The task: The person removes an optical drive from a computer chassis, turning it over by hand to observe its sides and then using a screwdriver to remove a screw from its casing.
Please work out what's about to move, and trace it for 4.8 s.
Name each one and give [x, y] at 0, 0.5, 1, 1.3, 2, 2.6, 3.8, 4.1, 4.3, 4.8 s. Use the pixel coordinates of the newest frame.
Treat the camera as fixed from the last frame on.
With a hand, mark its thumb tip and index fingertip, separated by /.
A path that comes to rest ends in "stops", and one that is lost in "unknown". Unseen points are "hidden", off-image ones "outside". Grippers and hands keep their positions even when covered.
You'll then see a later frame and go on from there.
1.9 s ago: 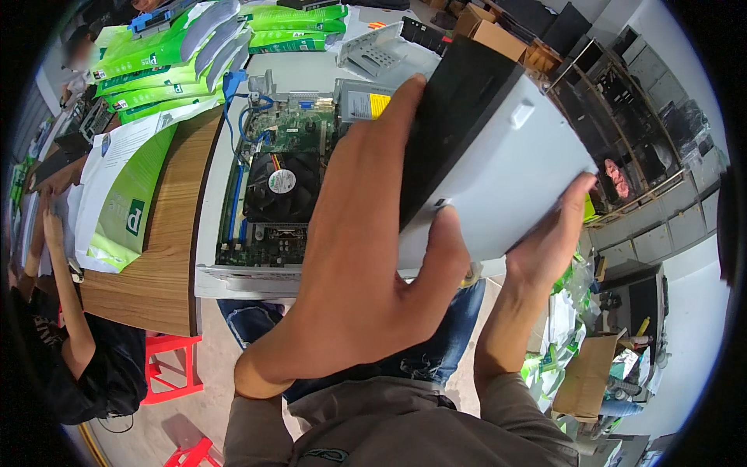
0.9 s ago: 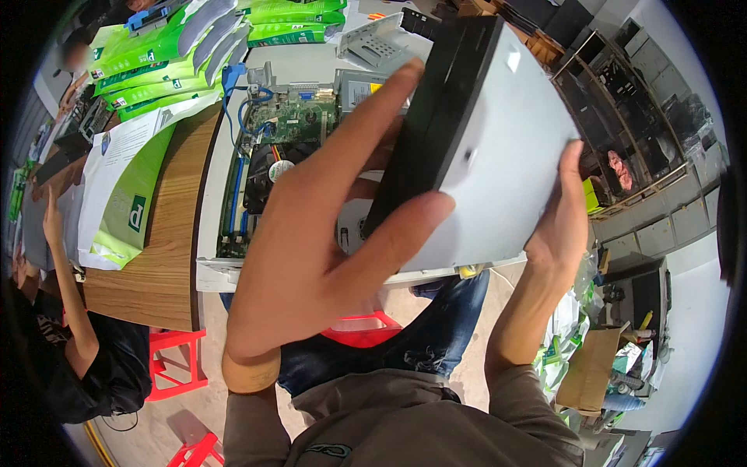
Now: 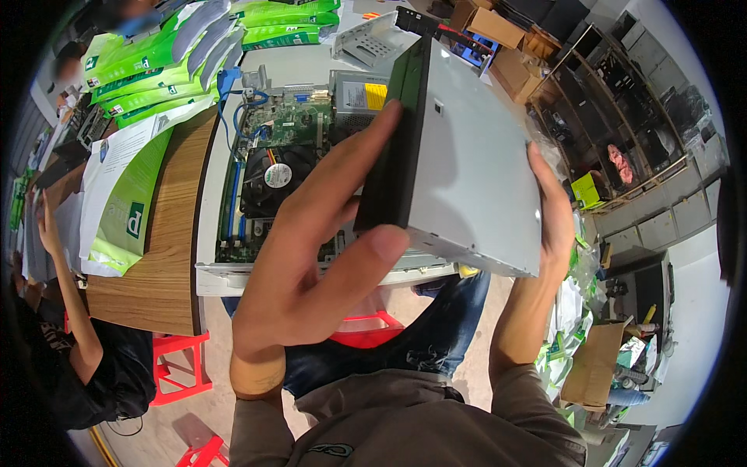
grey optical drive with black bezel: [461, 163] [496, 159] [482, 165] [475, 167] [428, 215] [422, 229] [417, 222] [411, 202] [416, 203] [406, 204]
long screwdriver with plastic-wrapped handle: [468, 271] [468, 271] [468, 271] [468, 271] hidden hidden hidden hidden [481, 263] [529, 243]
left hand: [412, 241]/[377, 116] [432, 311]/[402, 101] [469, 206]/[403, 79] [490, 209]/[399, 72] [370, 242]/[356, 215] [372, 265]/[341, 234] [354, 237]/[303, 189] [345, 213]/[297, 170] [352, 234]/[321, 198] [364, 275]/[356, 228]
right hand: [530, 145]/[506, 145] [600, 155]/[581, 134] [543, 144]/[519, 145] [526, 151]/[498, 152] [492, 158]/[482, 143] [500, 272]/[521, 242] [578, 206]/[587, 177] [471, 270]/[491, 231] [466, 270]/[480, 233] [574, 264]/[583, 252]

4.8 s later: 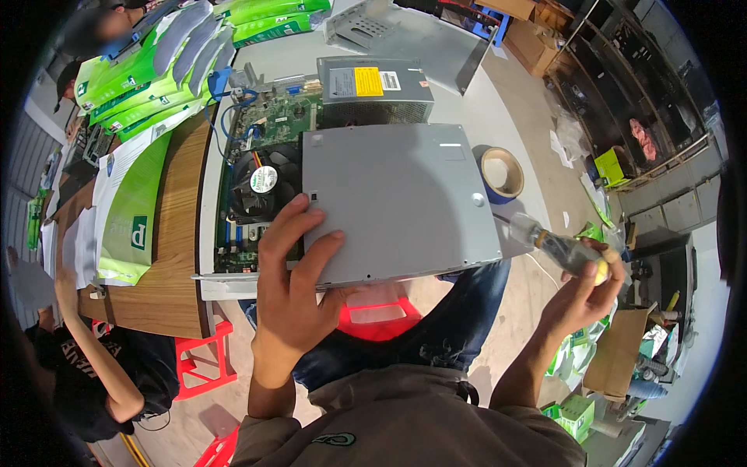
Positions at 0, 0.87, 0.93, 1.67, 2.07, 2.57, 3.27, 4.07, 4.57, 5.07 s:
grey optical drive with black bezel: [397, 201] [410, 212] [415, 207] [392, 210] [394, 209] [395, 211] [399, 213] [400, 214] [404, 214] [405, 223]
long screwdriver with plastic-wrapped handle: [543, 239] [589, 316] [588, 313] [577, 327] [580, 328] [536, 325] [509, 326] [513, 332] [501, 314] [487, 306]
left hand: [357, 278]/[336, 235] [385, 260]/[374, 199] [384, 255]/[374, 195] [468, 134]/[456, 104] [507, 129]/[470, 128] [504, 136]/[460, 141] [495, 159]/[468, 150] [500, 188]/[477, 160] [506, 172]/[475, 162] [486, 176]/[486, 161]
right hand: [594, 262]/[605, 248] [647, 375]/[660, 351] [641, 376]/[654, 353] [591, 402]/[603, 394] [584, 396]/[592, 395] [551, 388]/[559, 397] [519, 393]/[522, 384] [505, 405]/[526, 408] [490, 379]/[503, 365] [477, 368]/[488, 342]

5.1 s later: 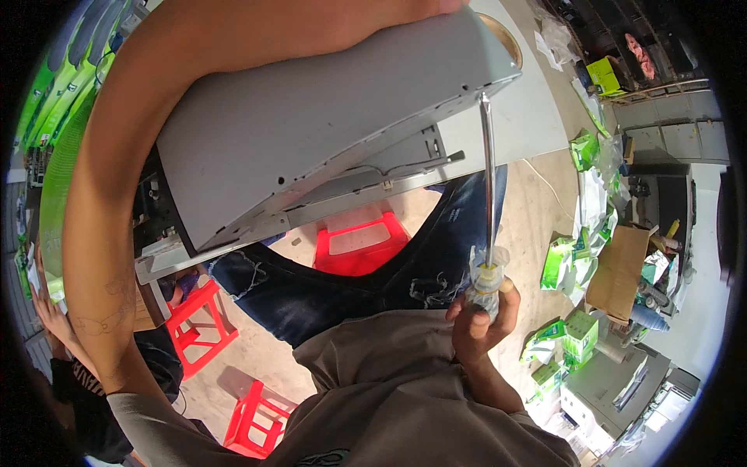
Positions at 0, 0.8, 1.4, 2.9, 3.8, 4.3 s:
grey optical drive with black bezel: [327, 117] [327, 109] [334, 116] [310, 77] [316, 90] [301, 119]
long screwdriver with plastic-wrapped handle: [489, 233] [482, 216] [474, 224] [485, 208] [434, 214] [499, 242]
left hand: [467, 7]/outside [502, 30]/[545, 25] [453, 88]/[500, 39] [361, 59]/outside [390, 73]/outside [351, 324]/[300, 121]
right hand: [480, 318]/[492, 277] [481, 289]/[482, 246] [470, 294]/[470, 253] [544, 241]/[542, 202] [462, 242]/[464, 211] [529, 270]/[528, 239]

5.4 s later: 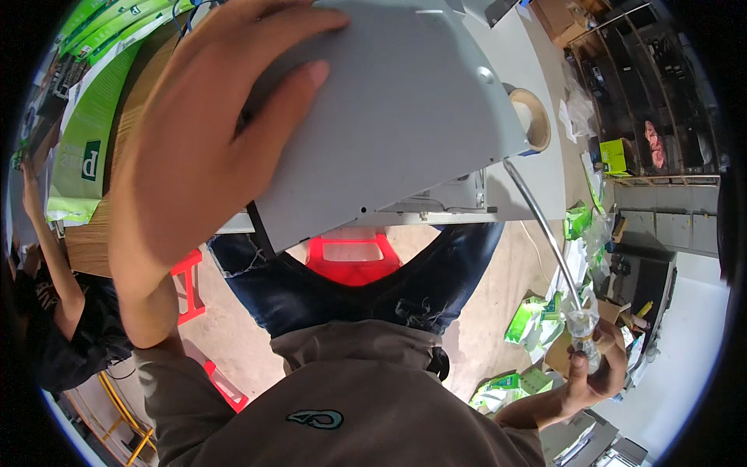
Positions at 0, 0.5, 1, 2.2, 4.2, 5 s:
grey optical drive with black bezel: [373, 117] [388, 114] [388, 114] [379, 96] [369, 114] [373, 128]
long screwdriver with plastic-wrapped handle: [570, 286] [554, 340] [503, 361] [400, 338] [376, 331] [461, 294]
left hand: [296, 62]/[338, 23] [476, 298]/[528, 287] [390, 336]/[400, 349] outside [354, 12]/[344, 2] [223, 49]/[246, 4]
right hand: [577, 355]/[595, 335] [560, 374]/[576, 326] [520, 384]/[539, 337] [416, 385]/[394, 312] [400, 384]/[370, 311] [452, 355]/[453, 272]

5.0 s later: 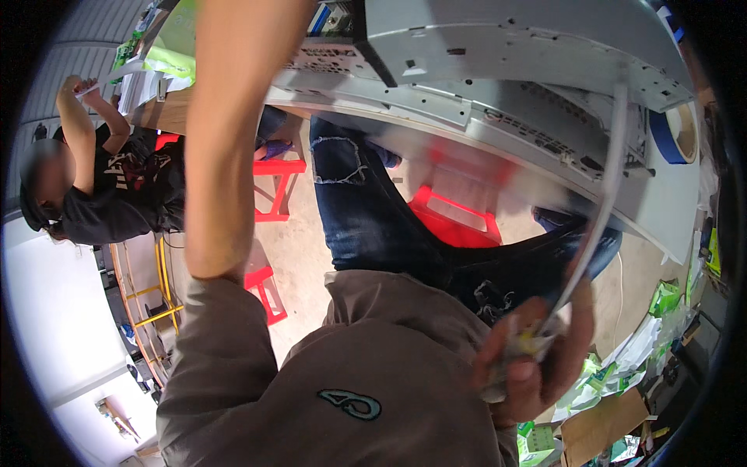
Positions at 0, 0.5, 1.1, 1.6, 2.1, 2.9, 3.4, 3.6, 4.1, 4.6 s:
grey optical drive with black bezel: [525, 35] [505, 25] [511, 19] [521, 5] outside [519, 13] [523, 13] stops
long screwdriver with plastic-wrapped handle: [572, 280] [554, 251] [538, 253] [515, 255] [470, 265] stops
left hand: outside [365, 65]/outside [387, 80]/outside [431, 77]/outside outside outside outside outside outside outside
right hand: [529, 354]/[568, 254] [528, 332]/[559, 235] [510, 337]/[529, 246] [514, 334]/[516, 245] [468, 339]/[472, 251] [459, 337]/[467, 244] [459, 337]/[462, 253] [458, 336]/[466, 248] stops

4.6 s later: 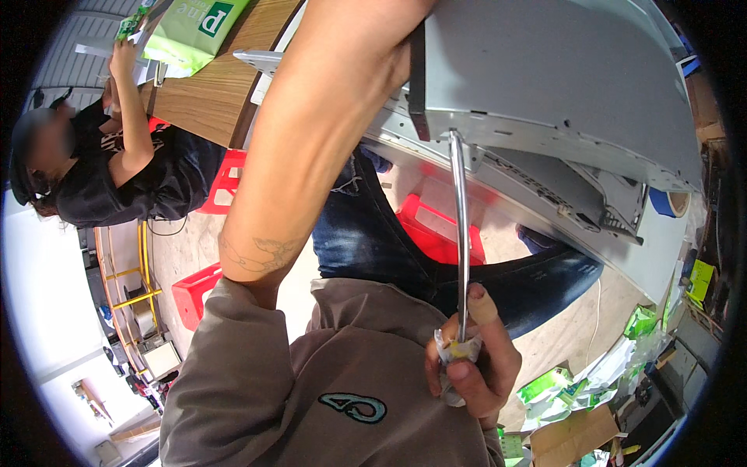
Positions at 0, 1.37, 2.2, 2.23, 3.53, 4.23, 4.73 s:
grey optical drive with black bezel: [560, 76] [557, 58] [579, 51] [586, 50] [589, 69] [584, 44] [585, 78]
long screwdriver with plastic-wrapped handle: [462, 298] [455, 320] [475, 317] [476, 315] [479, 324] [611, 334] [678, 290]
left hand: outside outside outside outside [435, 121]/[461, 69] [460, 149]/[488, 115] [479, 177]/[490, 37]
right hand: [448, 365]/[462, 283] [440, 384]/[474, 294] [450, 380]/[487, 290] [449, 381]/[486, 291] [485, 393]/[485, 297] [581, 404]/[609, 305] [642, 316]/[691, 247]

